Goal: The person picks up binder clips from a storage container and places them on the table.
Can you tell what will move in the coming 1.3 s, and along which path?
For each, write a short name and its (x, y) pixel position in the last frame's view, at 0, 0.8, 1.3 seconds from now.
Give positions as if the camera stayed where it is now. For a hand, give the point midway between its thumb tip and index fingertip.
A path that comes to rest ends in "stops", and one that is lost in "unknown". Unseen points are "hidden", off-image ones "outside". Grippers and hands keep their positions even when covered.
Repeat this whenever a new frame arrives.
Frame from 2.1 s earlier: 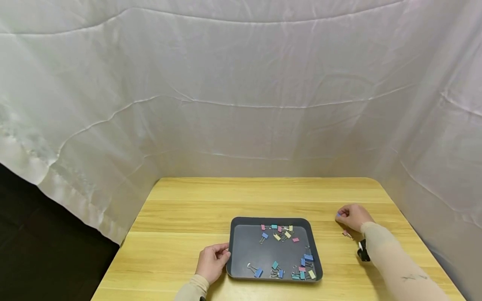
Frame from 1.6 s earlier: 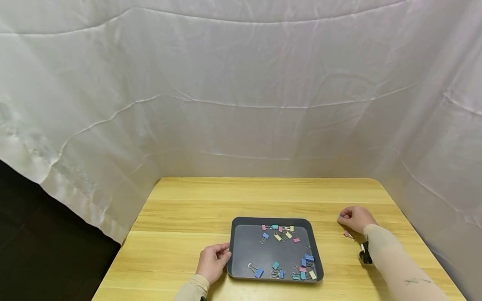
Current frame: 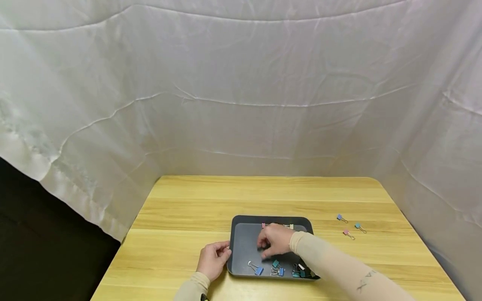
large blue binder clip: (259, 271) (253, 270) (248, 268)
right hand: (261, 253) (254, 271) (249, 269)

